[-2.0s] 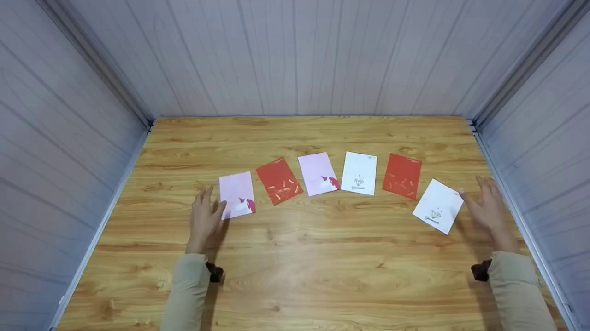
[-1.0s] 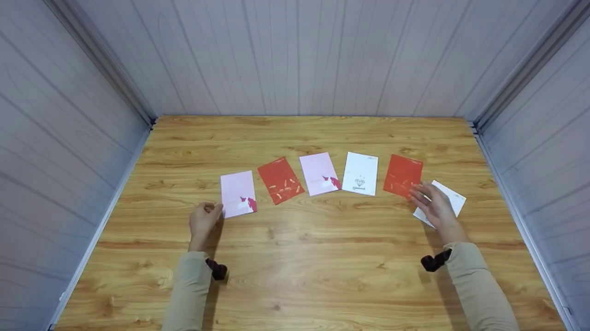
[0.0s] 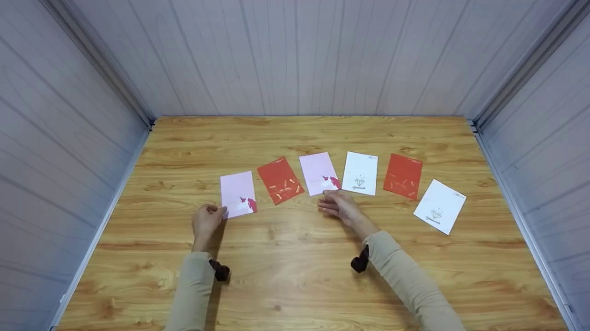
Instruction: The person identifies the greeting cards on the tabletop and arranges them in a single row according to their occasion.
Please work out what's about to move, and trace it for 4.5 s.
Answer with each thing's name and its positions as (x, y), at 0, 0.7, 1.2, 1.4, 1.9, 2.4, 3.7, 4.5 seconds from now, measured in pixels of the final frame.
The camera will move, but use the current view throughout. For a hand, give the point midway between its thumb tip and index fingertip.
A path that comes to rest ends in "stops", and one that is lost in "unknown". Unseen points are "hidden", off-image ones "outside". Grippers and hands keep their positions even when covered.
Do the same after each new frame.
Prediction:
right hand: (321, 192) (284, 199) (270, 202) (266, 202) (258, 205) (253, 206) (254, 205) (252, 210)

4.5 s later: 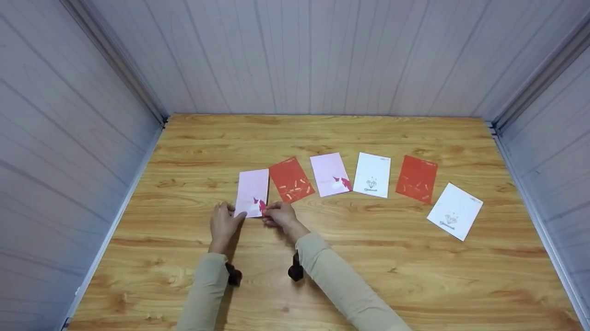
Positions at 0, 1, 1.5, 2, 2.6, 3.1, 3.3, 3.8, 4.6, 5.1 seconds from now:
pink unicorn greeting card: (252, 193) (258, 205) (261, 213) (260, 220) (249, 225) (238, 226) stops
left hand: (237, 211) (237, 196) (241, 202) (240, 208) (230, 209) (219, 211) stops
right hand: (262, 209) (274, 221) (275, 220) (275, 211) (264, 209) (254, 211) stops

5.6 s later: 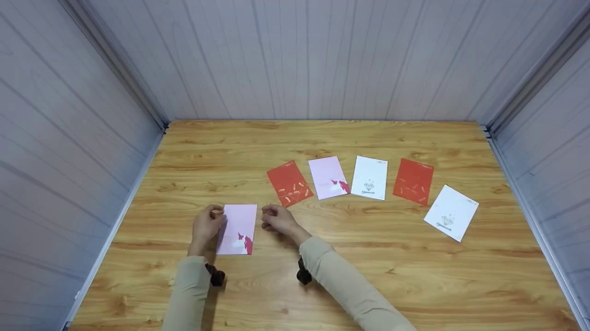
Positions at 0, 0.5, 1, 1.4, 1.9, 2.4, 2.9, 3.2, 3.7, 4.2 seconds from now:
left hand: (221, 212) (233, 205) (261, 201) (290, 201) (303, 197) (309, 195) (312, 193) stops
right hand: (259, 212) (283, 201) (307, 192) (319, 190) (334, 188) (343, 186) stops

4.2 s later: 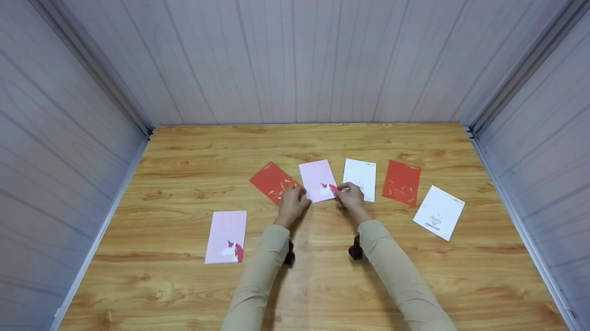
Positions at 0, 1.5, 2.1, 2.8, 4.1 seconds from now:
pink unicorn greeting card: (318, 180) (315, 183) (310, 191) (306, 198) (297, 212)
left hand: (305, 195) (300, 190) (289, 185) (286, 189) (275, 203)
right hand: (333, 189) (331, 190) (329, 198) (323, 203) (310, 202)

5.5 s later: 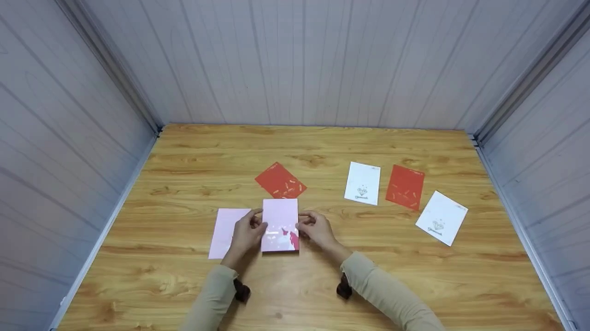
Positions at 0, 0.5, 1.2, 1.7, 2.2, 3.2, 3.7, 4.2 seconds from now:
pink unicorn greeting card: (280, 224) (273, 230) (267, 232) stops
left hand: (262, 215) (257, 221) (252, 223) (251, 223) (252, 224) (252, 225) (257, 223) (275, 214)
right hand: (295, 218) (288, 223) (281, 226) (280, 226) (280, 226) (278, 228) (287, 223) (317, 211)

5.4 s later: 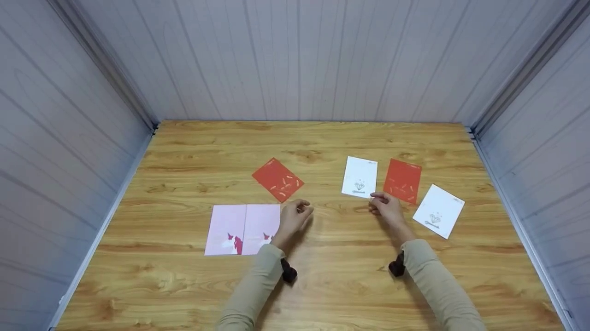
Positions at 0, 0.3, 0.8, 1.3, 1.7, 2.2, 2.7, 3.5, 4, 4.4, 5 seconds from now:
white greeting card: (360, 177) (360, 177) (360, 177) (360, 177) (360, 177) (360, 177) (359, 177) (357, 176) (353, 179) (349, 184) (340, 188)
left hand: (308, 204) (312, 202) (322, 197) (331, 196) (336, 192) (340, 189) (342, 191) (341, 191) (337, 187) (330, 184) (321, 182)
right hand: (368, 195) (373, 194) (377, 192) (375, 190) (375, 189) (374, 189) (372, 190) (366, 189) (364, 192) (360, 195) (355, 195)

